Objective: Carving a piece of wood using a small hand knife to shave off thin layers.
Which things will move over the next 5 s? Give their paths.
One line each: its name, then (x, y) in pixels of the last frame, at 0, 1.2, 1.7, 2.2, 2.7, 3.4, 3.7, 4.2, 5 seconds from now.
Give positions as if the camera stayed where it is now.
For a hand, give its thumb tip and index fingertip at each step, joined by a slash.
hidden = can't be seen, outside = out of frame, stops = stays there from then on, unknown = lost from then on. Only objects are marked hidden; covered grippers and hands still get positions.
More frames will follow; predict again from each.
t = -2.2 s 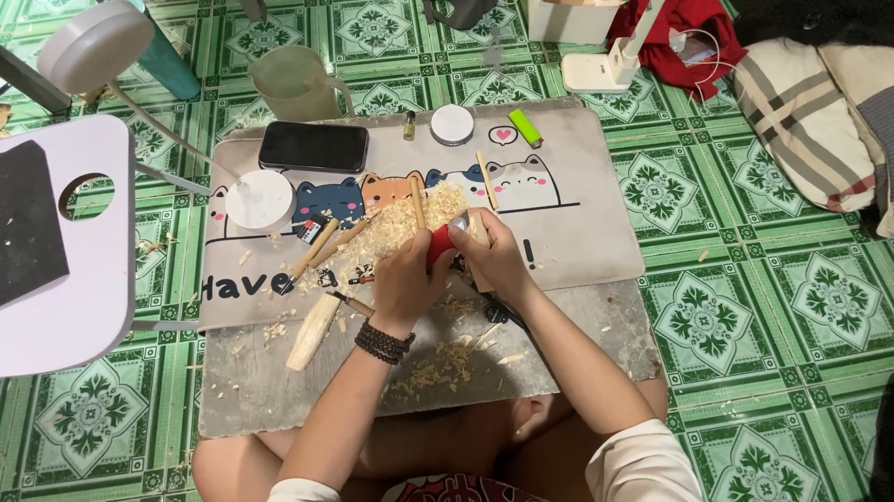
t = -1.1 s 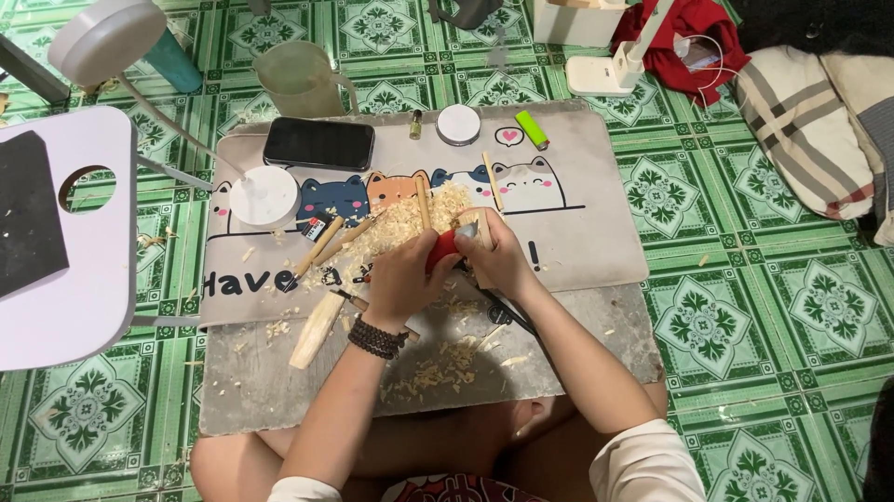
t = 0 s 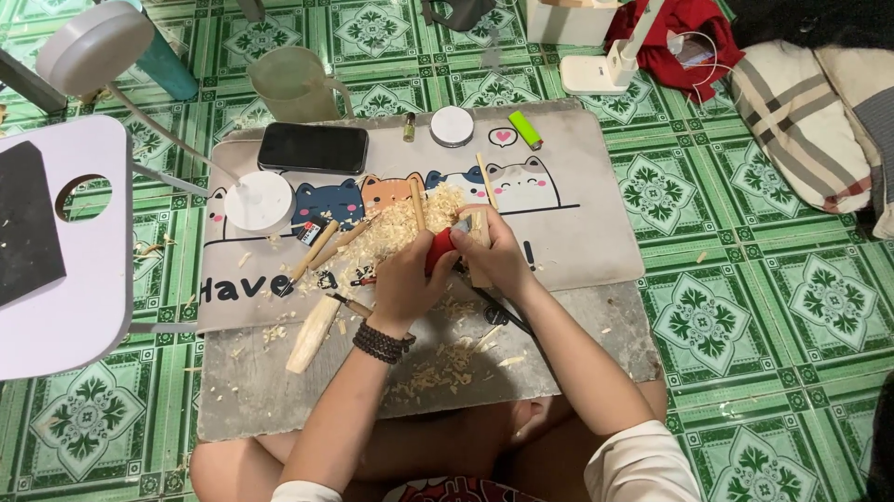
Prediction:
right hand: (450, 228)/(455, 214) (446, 238)/(449, 216) (448, 233)/(450, 219) (449, 230)/(450, 223) (453, 226)/(460, 242) (448, 241)/(455, 214) (447, 237)/(454, 211) (446, 233)/(451, 217) (444, 234)/(451, 208)

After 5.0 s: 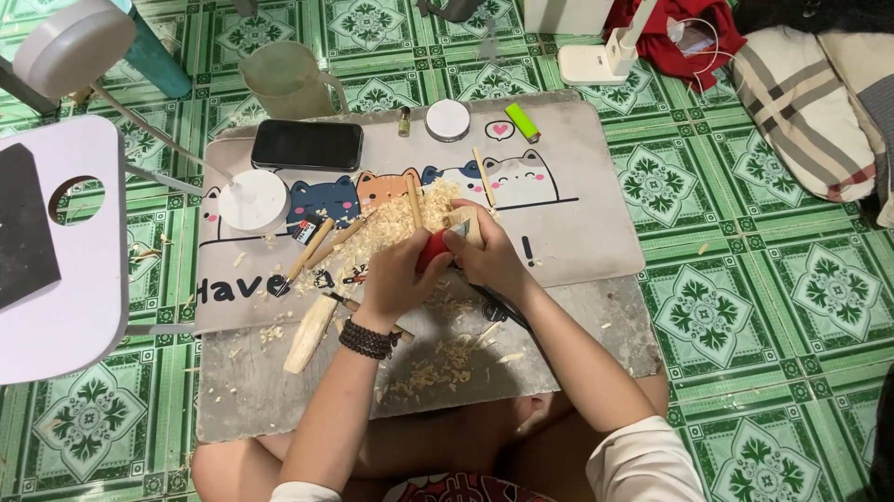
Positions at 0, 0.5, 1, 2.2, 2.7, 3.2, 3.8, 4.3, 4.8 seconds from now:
left hand: (452, 260)/(431, 253) (452, 258)/(427, 252) (452, 253)/(427, 249) (453, 265)/(435, 260) (454, 261)/(433, 255) (454, 259)/(430, 253) (454, 259)/(427, 244) (457, 258)/(433, 253) (436, 240)/(428, 256)

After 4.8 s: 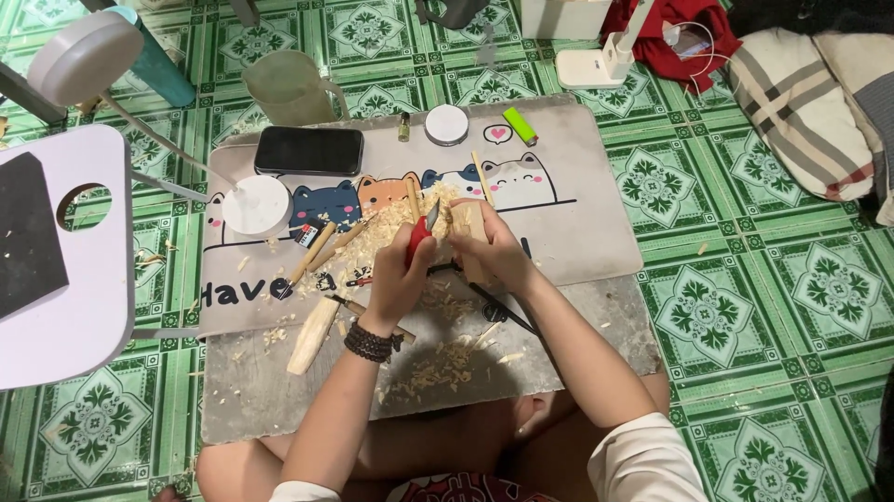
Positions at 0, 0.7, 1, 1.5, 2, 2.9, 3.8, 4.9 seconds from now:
red-handled carving knife: (419, 236) (429, 239) (438, 245) stops
left hand: (435, 239)/(427, 255) (450, 247)/(431, 250) (457, 258)/(439, 258) stops

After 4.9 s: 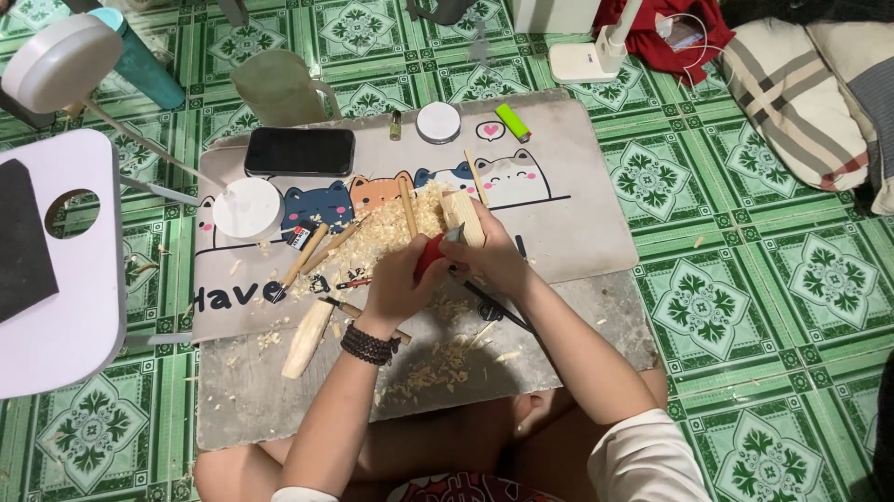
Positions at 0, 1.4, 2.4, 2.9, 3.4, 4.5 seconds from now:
left hand: (452, 263)/(433, 261) (451, 256)/(425, 253) (450, 260)/(429, 258) (454, 256)/(429, 255) (450, 249)/(430, 254) (448, 255)/(430, 234)
right hand: (436, 247)/(443, 201) (440, 226)/(450, 225) (441, 236)/(452, 229) (443, 227)/(455, 236) (436, 224)/(449, 227) (439, 231)/(449, 192)

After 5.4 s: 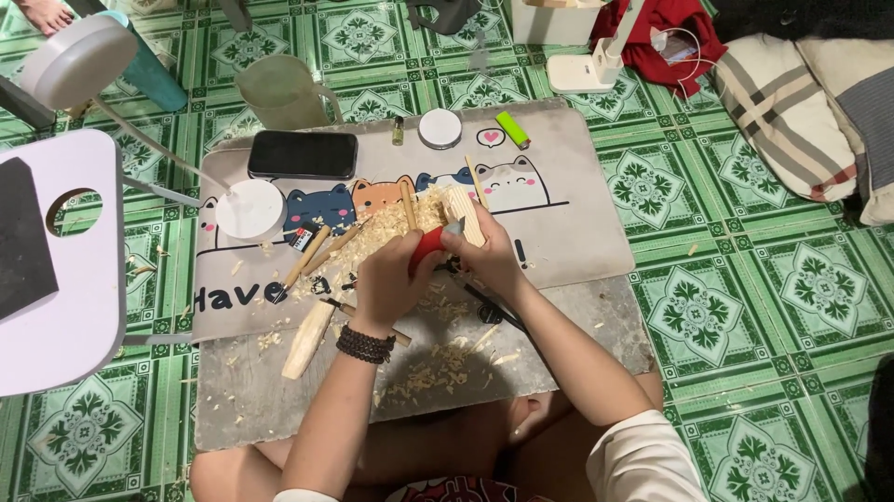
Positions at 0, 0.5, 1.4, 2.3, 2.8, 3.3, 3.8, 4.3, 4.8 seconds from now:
left hand: (443, 256)/(425, 237) (448, 255)/(425, 240) (452, 259)/(438, 243) (444, 264)/(433, 252) (444, 265)/(429, 247) (445, 266)/(429, 248) (444, 265)/(428, 250) (441, 264)/(435, 253) (438, 269)/(437, 258)
right hand: (439, 234)/(457, 197) (443, 227)/(456, 201) (449, 233)/(465, 195) (445, 242)/(466, 185) (445, 240)/(467, 186) (445, 242)/(466, 193) (446, 240)/(463, 199) (439, 241)/(462, 184) (437, 255)/(465, 181)

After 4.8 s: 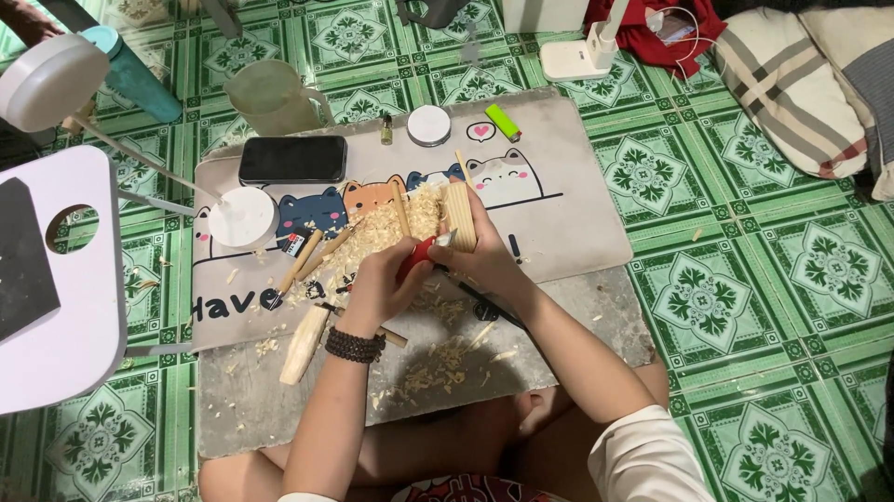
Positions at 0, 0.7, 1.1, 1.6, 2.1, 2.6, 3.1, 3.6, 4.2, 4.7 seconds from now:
left hand: (430, 266)/(429, 255) (432, 263)/(420, 245) (433, 264)/(421, 246) (437, 261)/(420, 244) (444, 259)/(425, 252) (445, 255)/(424, 253) (441, 253)/(424, 251) (437, 259)/(431, 250) (434, 256)/(428, 245) (427, 251)/(413, 243)
right hand: (425, 252)/(452, 176) (433, 242)/(458, 186) (434, 240)/(462, 183) (437, 236)/(464, 186) (437, 228)/(466, 193) (436, 224)/(458, 198) (432, 231)/(456, 191) (432, 241)/(462, 181) (427, 242)/(466, 183) (434, 241)/(476, 185)

